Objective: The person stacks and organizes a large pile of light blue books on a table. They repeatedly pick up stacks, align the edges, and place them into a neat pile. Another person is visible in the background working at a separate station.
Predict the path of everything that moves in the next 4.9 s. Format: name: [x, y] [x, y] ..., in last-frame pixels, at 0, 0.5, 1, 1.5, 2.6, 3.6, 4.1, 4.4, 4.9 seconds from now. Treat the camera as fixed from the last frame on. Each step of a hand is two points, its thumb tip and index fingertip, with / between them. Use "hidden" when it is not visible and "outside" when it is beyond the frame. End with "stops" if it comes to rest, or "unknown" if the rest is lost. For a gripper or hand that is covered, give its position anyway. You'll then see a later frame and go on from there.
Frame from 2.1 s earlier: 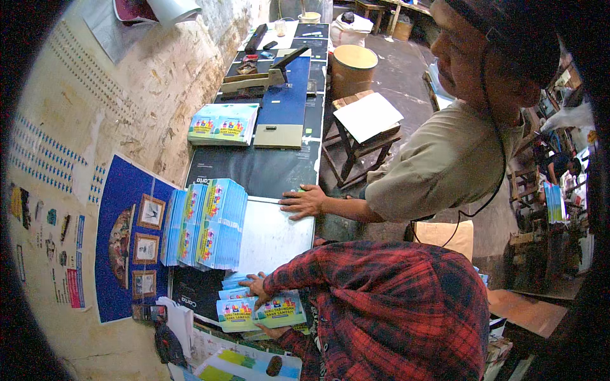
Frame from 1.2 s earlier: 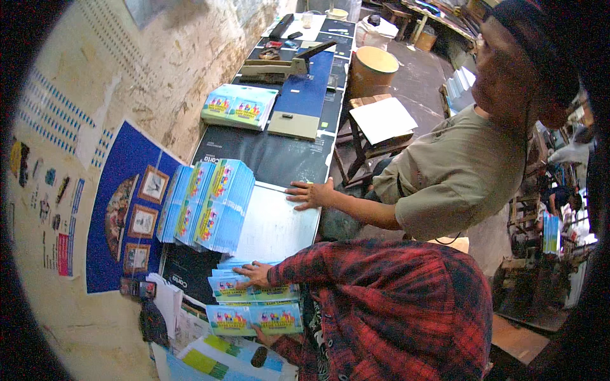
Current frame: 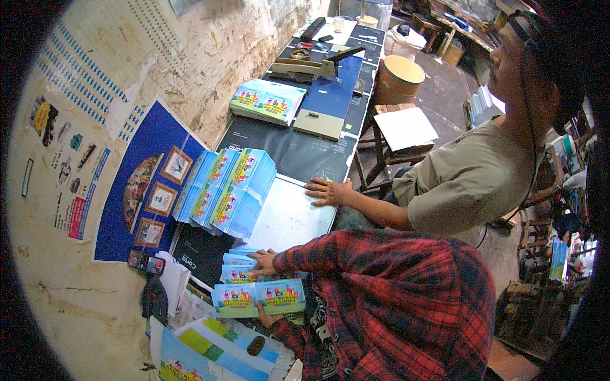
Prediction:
stack of light blue booklets: [259, 286] [258, 289] [262, 280] [260, 293] [262, 280] [270, 276] [270, 293] [271, 290] [266, 279]
left hand: [266, 293]/[253, 290] [269, 290]/[253, 286] [283, 288]/[263, 285] [257, 326]/[256, 320] [260, 291]/[254, 285] [276, 284]/[269, 308] [272, 300]/[271, 312] [272, 301]/[273, 310] [271, 290]/[265, 303]
right hand: [259, 282]/[251, 270] [259, 280]/[247, 266] [259, 277]/[254, 252] [264, 276]/[246, 264] [267, 272]/[251, 255] [267, 253]/[266, 236] [274, 298]/[270, 283] [274, 293]/[276, 287] [273, 277]/[270, 272]

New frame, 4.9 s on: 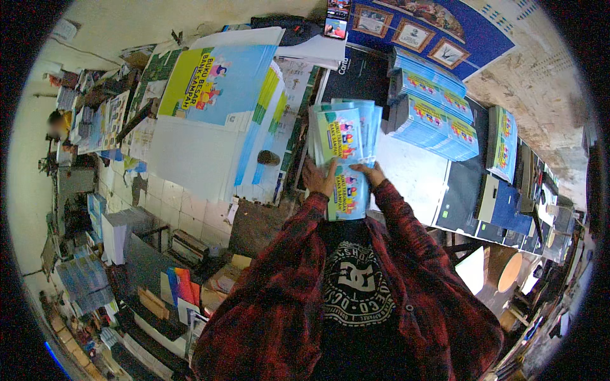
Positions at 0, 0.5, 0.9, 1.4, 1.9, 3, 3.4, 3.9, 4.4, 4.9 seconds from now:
stack of light blue booklets: [345, 157] [364, 153] [364, 149] [365, 167] [364, 163] [360, 167] stops
left hand: [333, 163]/[310, 156] [368, 191]/[367, 178] [350, 161]/[358, 135] [351, 187]/[362, 145] [364, 145]/[355, 125] [312, 125]/[316, 126] [297, 145]/[310, 144] [293, 140]/[313, 135] [361, 164]/[353, 135] [371, 151]/[365, 138]
right hand: [355, 167]/[354, 161] [366, 167]/[367, 137] [364, 168]/[369, 137] [365, 179]/[372, 151] [373, 142]/[382, 134] [430, 148]/[409, 147] [425, 173]/[408, 164] [429, 179]/[412, 167] [418, 151]/[400, 151] [403, 158]/[401, 155]

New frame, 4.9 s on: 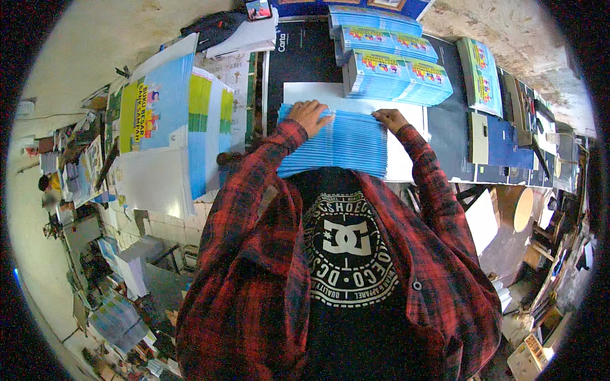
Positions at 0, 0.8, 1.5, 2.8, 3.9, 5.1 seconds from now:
stack of light blue booklets: [333, 141] [332, 147] [329, 131] [331, 125] [331, 125] [336, 139]
left hand: [332, 120]/[324, 108] [299, 169]/[323, 122] [317, 159]/[320, 110] [316, 143]/[318, 111] [319, 140]/[317, 112] [322, 154]/[322, 123]
right hand: [372, 117]/[370, 115] [363, 156]/[350, 124] [351, 142]/[367, 96] [348, 141]/[343, 110] [347, 143]/[345, 110] [330, 158]/[330, 126]

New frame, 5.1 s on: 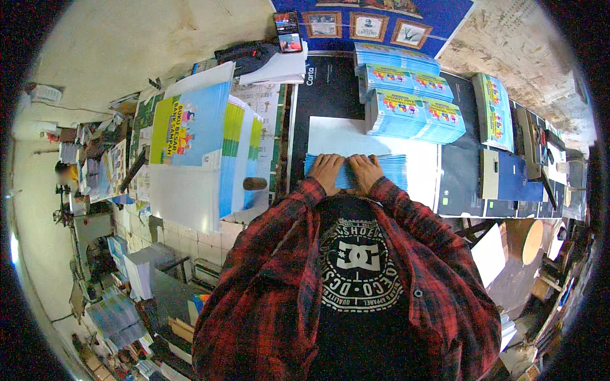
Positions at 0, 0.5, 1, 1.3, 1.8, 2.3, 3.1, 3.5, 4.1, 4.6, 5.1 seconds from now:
left hand: [341, 185]/[343, 157] [322, 187]/[325, 167] [325, 195]/[329, 171] [320, 195]/[321, 172] [319, 196]/[322, 172] [311, 194]/[315, 166] [313, 193]/[315, 167] [313, 193]/[310, 163] [319, 187]/[302, 155] [325, 185]/[302, 156] [314, 186]/[311, 161]
right hand: [348, 190]/[351, 160] [361, 186]/[359, 160] [380, 198]/[381, 167] [387, 197]/[386, 172] [398, 195]/[398, 171] [406, 199]/[405, 168] [404, 193]/[405, 170] [403, 193]/[406, 163] [395, 191]/[405, 156] [394, 185]/[408, 155] [385, 197]/[382, 157]

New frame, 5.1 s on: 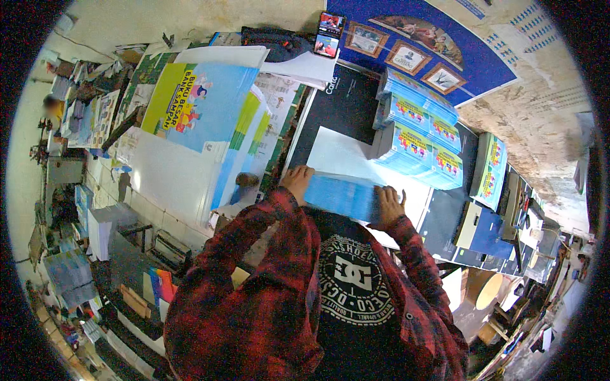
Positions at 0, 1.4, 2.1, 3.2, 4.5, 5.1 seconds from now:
stack of light blue booklets: [342, 195] [352, 193] [349, 194] [350, 198] [355, 190] [354, 196]
left hand: [306, 197]/[310, 172] [351, 201]/[351, 165] [316, 199]/[330, 168] [307, 195]/[305, 164] [320, 195]/[313, 159] [318, 198]/[316, 160]
right hand: [371, 226]/[380, 188] [359, 210]/[366, 190] [372, 219]/[384, 190] [381, 224]/[400, 196] [378, 222]/[403, 203] [377, 227]/[408, 200]

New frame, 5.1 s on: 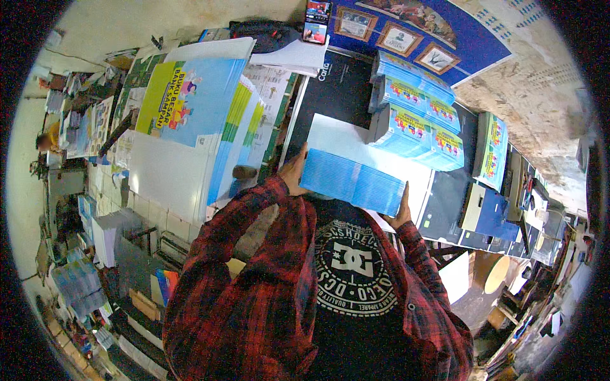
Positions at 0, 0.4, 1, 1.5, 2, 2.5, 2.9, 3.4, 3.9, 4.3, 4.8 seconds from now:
left hand: [316, 186]/[311, 147] [306, 172]/[319, 146] [329, 186]/[340, 160] [333, 187]/[345, 159] [338, 186]/[349, 163] [336, 186]/[345, 168] [333, 191]/[346, 161] [332, 189]/[347, 157] [330, 191]/[346, 153] [333, 191]/[347, 151] [332, 192]/[344, 160]
right hand: [380, 212]/[408, 182] [383, 210]/[405, 178] [391, 207]/[406, 182] [345, 194]/[355, 162] [348, 192]/[354, 167] [347, 191]/[352, 167] [347, 196]/[354, 164] [374, 200]/[405, 166] [382, 197]/[409, 172] [353, 201]/[368, 162] [349, 199]/[366, 161]

